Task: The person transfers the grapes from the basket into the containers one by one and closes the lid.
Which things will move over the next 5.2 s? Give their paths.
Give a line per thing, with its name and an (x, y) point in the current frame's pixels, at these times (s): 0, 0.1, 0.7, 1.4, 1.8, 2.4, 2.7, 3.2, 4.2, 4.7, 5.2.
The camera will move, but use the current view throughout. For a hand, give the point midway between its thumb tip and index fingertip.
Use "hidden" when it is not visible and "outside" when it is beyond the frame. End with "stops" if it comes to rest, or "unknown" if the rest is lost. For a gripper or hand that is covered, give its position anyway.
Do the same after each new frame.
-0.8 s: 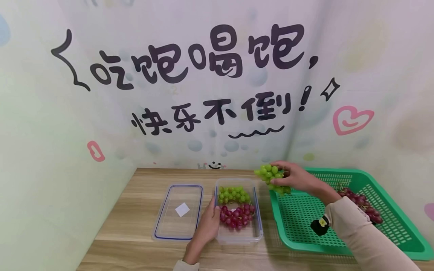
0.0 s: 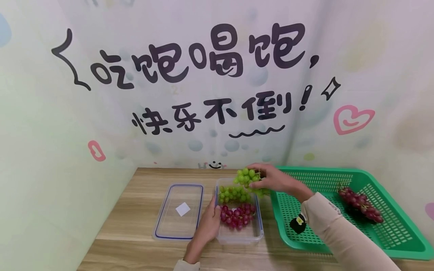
bunch of green grapes: (251, 181) (247, 184) (240, 190) (236, 196) stops
right hand: (245, 177) (242, 179) (235, 183) (233, 191) (236, 189) (255, 175) (271, 169) (303, 169) (354, 177) (353, 181) (352, 187)

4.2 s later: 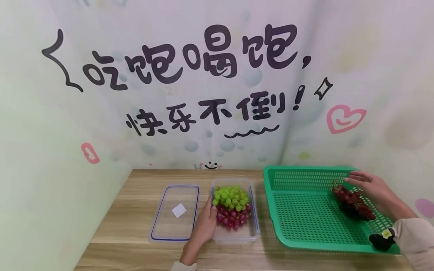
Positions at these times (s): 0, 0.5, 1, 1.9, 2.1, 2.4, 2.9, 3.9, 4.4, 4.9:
bunch of red grapes: (354, 202) (354, 202) (352, 202) (347, 202) (347, 200) (345, 197) (344, 193) (335, 183) (322, 179) (311, 177)
right hand: (347, 175) (346, 179) (345, 185) (341, 197) (341, 196) (339, 192) (340, 186) (333, 178) (322, 174) (311, 172)

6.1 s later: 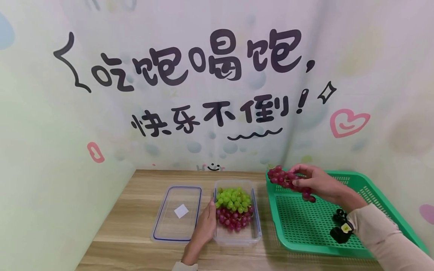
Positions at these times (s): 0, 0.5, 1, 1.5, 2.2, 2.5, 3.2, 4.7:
bunch of red grapes: (290, 182) (278, 185) (266, 189) (256, 196) (244, 209) (242, 213) (238, 219) (237, 227)
right hand: (290, 178) (278, 181) (267, 187) (257, 193) (245, 205) (243, 208) (238, 213) (278, 186)

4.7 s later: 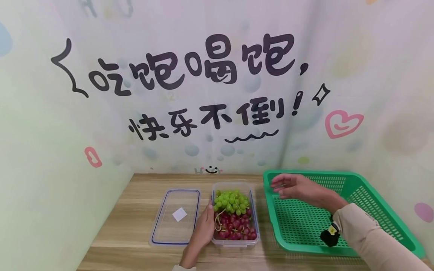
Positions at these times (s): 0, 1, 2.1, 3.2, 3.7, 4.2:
small bunch of black grapes: (344, 220) (344, 220) (344, 220) (340, 217) (336, 215) (328, 209)
right hand: (274, 187) (317, 184) (338, 205) (330, 209) (329, 208) (321, 201)

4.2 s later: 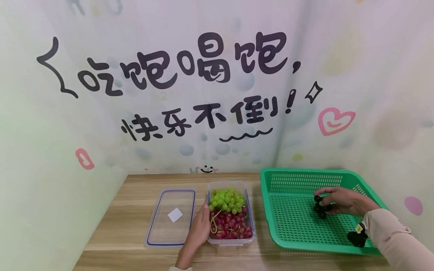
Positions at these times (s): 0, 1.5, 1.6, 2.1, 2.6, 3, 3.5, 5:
small bunch of black grapes: (321, 206) (303, 191) (302, 190) (295, 187) (283, 182) (270, 178) (260, 178) (236, 186)
right hand: (315, 198) (300, 182) (299, 181) (293, 178) (281, 173) (268, 171) (258, 170) (234, 179)

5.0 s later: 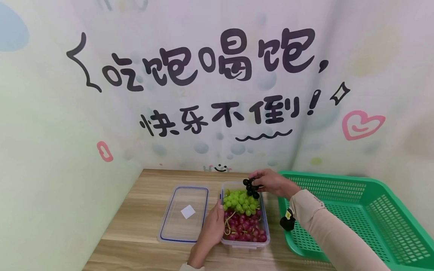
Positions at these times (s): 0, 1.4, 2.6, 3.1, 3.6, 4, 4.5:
left hand: (219, 201) (222, 201) (222, 204) (225, 210) (220, 208) (207, 203) (179, 198)
right hand: (249, 180) (254, 181) (256, 182) (258, 180) (258, 179) (243, 174) (217, 177)

